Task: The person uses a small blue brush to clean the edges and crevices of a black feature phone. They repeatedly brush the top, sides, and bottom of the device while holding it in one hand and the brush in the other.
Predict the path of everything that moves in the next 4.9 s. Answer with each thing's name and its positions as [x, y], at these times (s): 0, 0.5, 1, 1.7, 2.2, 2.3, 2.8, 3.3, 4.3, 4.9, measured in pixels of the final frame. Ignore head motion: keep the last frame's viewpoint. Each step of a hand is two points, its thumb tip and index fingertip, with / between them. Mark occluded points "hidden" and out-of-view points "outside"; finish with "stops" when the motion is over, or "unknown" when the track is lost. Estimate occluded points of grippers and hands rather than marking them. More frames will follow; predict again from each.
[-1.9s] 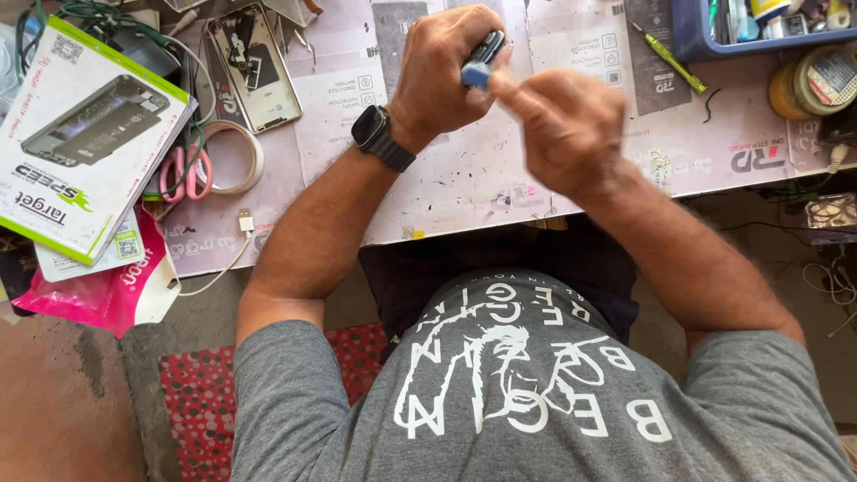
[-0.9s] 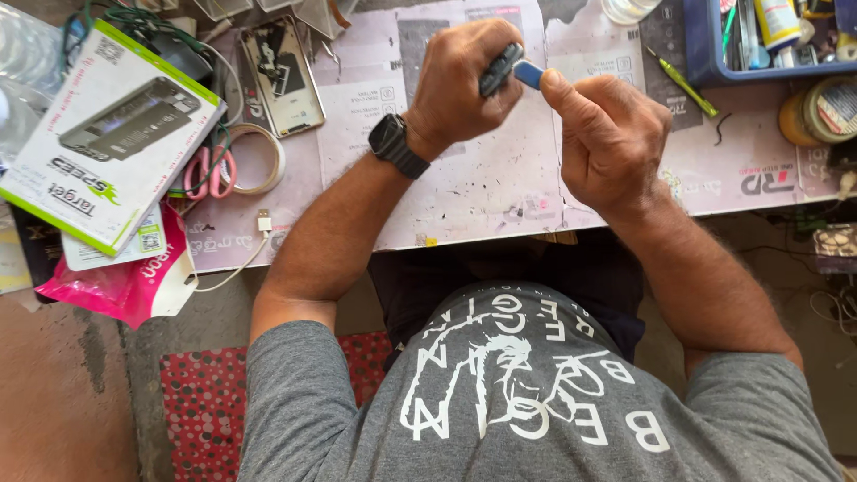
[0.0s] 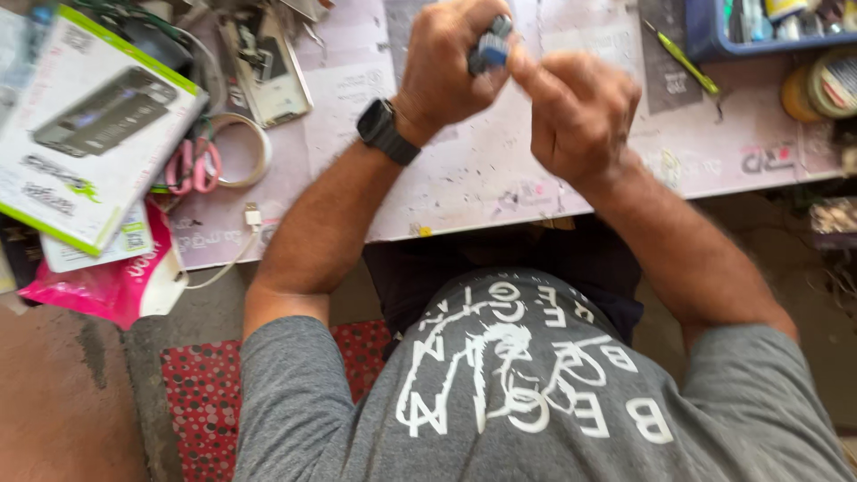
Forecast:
small blue brush: [495, 54] [493, 54] [502, 56] [495, 56] [492, 41] [496, 41] [499, 44] [491, 38] [517, 40] [504, 51]
left hand: [513, 43]/[504, 41] [516, 46]/[512, 38] [516, 45]/[508, 39] [514, 45]/[507, 38] [514, 43]/[506, 28] [516, 42]/[505, 26] [515, 42]/[510, 25] [500, 30]/[490, 25] [517, 37]/[509, 25] [516, 32]/[505, 23]
right hand: [539, 73]/[511, 55] [520, 79]/[512, 54] [526, 76]/[519, 52] [527, 69]/[517, 43] [515, 69]/[511, 42] [514, 67]/[510, 39] [522, 73]/[513, 49] [522, 62]/[497, 43] [538, 66]/[522, 47] [528, 71]/[511, 54]

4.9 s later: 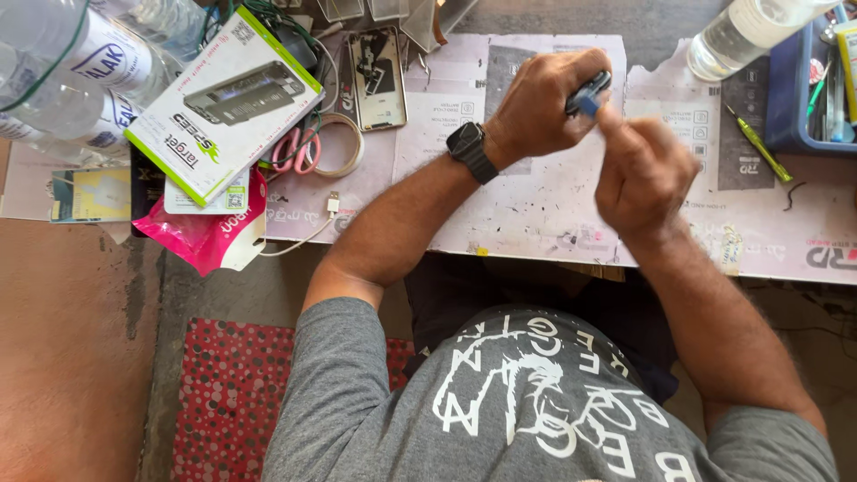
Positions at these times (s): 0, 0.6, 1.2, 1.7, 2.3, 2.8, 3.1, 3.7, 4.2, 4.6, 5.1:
black feature phone: [588, 91] [577, 97] [577, 102] [574, 95] [594, 103] [585, 96] [584, 99] [561, 108] [566, 113] [557, 104] [553, 102]
small blue brush: [591, 106] [581, 111] [581, 114] [585, 93] [602, 107] [593, 101] [582, 110] [583, 103] [573, 122] [590, 95] [568, 95]
left hand: [600, 93]/[593, 84] [590, 101]/[589, 91] [591, 102]/[588, 94] [593, 101]/[584, 87] [612, 102]/[601, 91] [600, 94]/[595, 85] [598, 99]/[590, 90] [580, 112]/[578, 100] [588, 117]/[579, 107] [578, 106]/[575, 102] [587, 103]/[579, 97]
right hand: [608, 127]/[598, 109] [611, 129]/[602, 111] [611, 127]/[601, 108] [615, 119]/[605, 100] [625, 118]/[617, 100] [613, 128]/[599, 112] [610, 127]/[595, 112] [614, 134]/[595, 111] [606, 139]/[590, 118] [617, 122]/[612, 99] [594, 116]/[588, 95]

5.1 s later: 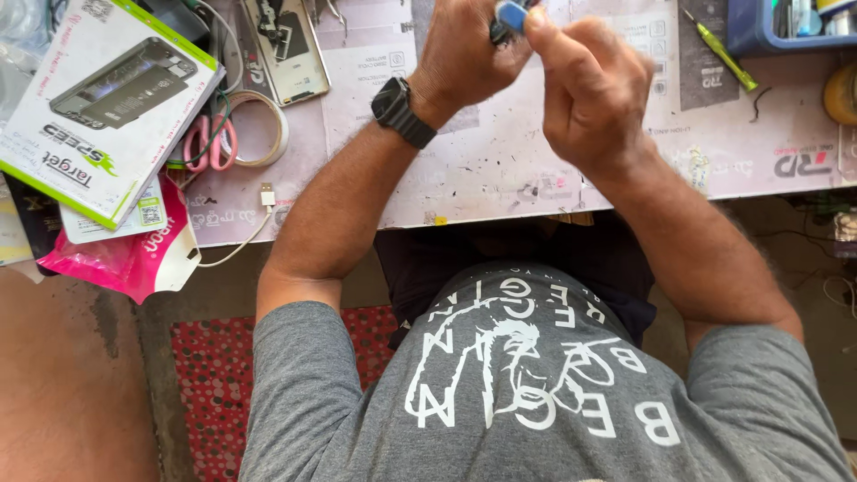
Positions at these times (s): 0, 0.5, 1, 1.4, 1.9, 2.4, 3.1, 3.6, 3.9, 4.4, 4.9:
black feature phone: [501, 27] [498, 21] [525, 17] [536, 11] [543, 25] [538, 15] [513, 27] [501, 35] [510, 20] [501, 34] [517, 26]
small blue brush: [513, 16] [514, 10] [535, 7] [538, 16] [549, 28] [548, 8] [545, 13] [515, 33] [510, 36] [518, 24] [516, 41]
left hand: [539, 22]/[529, 16] [543, 14]/[520, 16] [553, 19]/[547, 2] [553, 9]/outside [556, 20]/outside [559, 18]/outside [530, 28]/[513, 27] [537, 30]/[527, 21] [541, 28]/[534, 12] [540, 37]/[523, 25] [540, 30]/[531, 20]
right hand: [546, 40]/[535, 13] [548, 38]/[533, 14] [570, 40]/[553, 12] [559, 41]/[551, 18] [576, 44]/[567, 22] [565, 44]/[556, 19] [573, 38]/[562, 14] [546, 56]/[535, 35] [543, 57]/[529, 36] [552, 52]/[537, 31] [558, 55]/[537, 35]

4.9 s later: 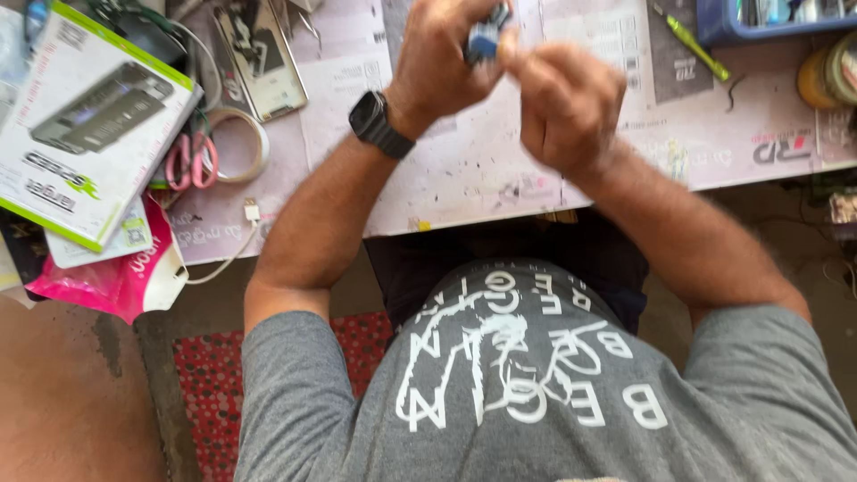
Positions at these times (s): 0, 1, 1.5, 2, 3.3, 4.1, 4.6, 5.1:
small blue brush: [485, 46] [488, 47] [508, 40] [504, 29] [487, 51] [502, 40] [498, 48] [487, 50]
right hand: [528, 56]/[504, 38] [533, 67]/[505, 47] [543, 56]/[525, 35] [539, 63]/[515, 40] [528, 69]/[506, 48] [531, 63]/[510, 47] [535, 62]/[514, 45] [529, 64]/[505, 48]

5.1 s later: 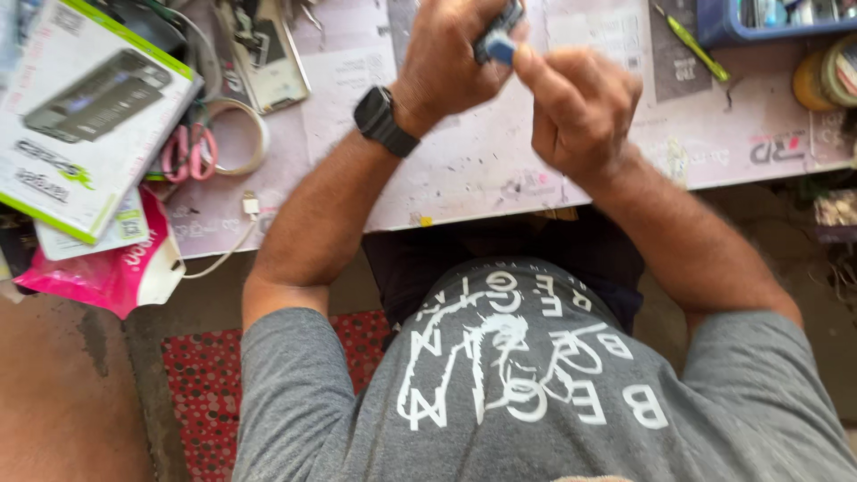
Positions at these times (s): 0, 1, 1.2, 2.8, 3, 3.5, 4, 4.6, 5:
black feature phone: [498, 29] [494, 48] [485, 30] [509, 59] [499, 53] [482, 48] [493, 56] [493, 46] [500, 42]
small blue brush: [501, 50] [495, 56] [482, 58] hidden [573, 20] [530, 19] [529, 30] [539, 13] [539, 2]
left hand: [521, 25]/[509, 29] [512, 41]/[507, 21] [517, 30]/[506, 30] [507, 50]/[550, 34] [503, 47]/[532, 27] [497, 46]/[517, 40] [499, 52]/[526, 32] [498, 47]/[528, 30] [503, 49]/[535, 20]
right hand: [542, 65]/[520, 47] [553, 65]/[527, 53] [529, 83]/[506, 74] unknown

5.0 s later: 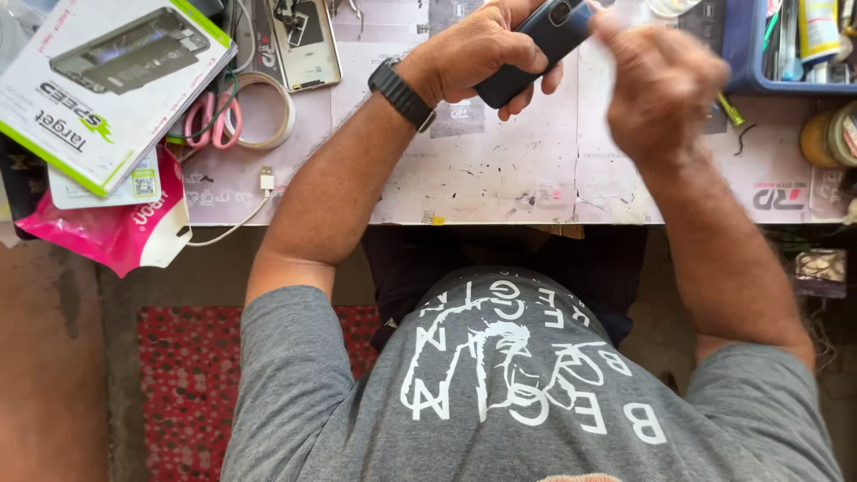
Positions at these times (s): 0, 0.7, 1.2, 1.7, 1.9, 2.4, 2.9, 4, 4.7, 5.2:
black feature phone: [536, 51] [542, 36] [538, 13] [531, 21] [529, 26] [540, 1] [543, 20] [536, 63] [535, 73] [539, 59]
small blue brush: [583, 15] [562, 53] outside [579, 5] [569, 16] [632, 18] [571, 35] [572, 21] [551, 26] [567, 19]
left hand: [539, 58]/[572, 34] [545, 67]/outside [551, 33]/[569, 10] outside/[559, 17] outside/[561, 13] outside outside [565, 59]/[571, 46] [569, 68]/[577, 54] [569, 59]/[585, 18]
right hand: [622, 44]/[593, 29] [579, 86]/[566, 59] [599, 17]/outside [591, 30]/[590, 3] [584, 40]/[582, 14] [636, 24]/[641, 3] [579, 48]/[589, 23] [624, 57]/[594, 26] [603, 49]/[578, 25] [612, 44]/[579, 28]

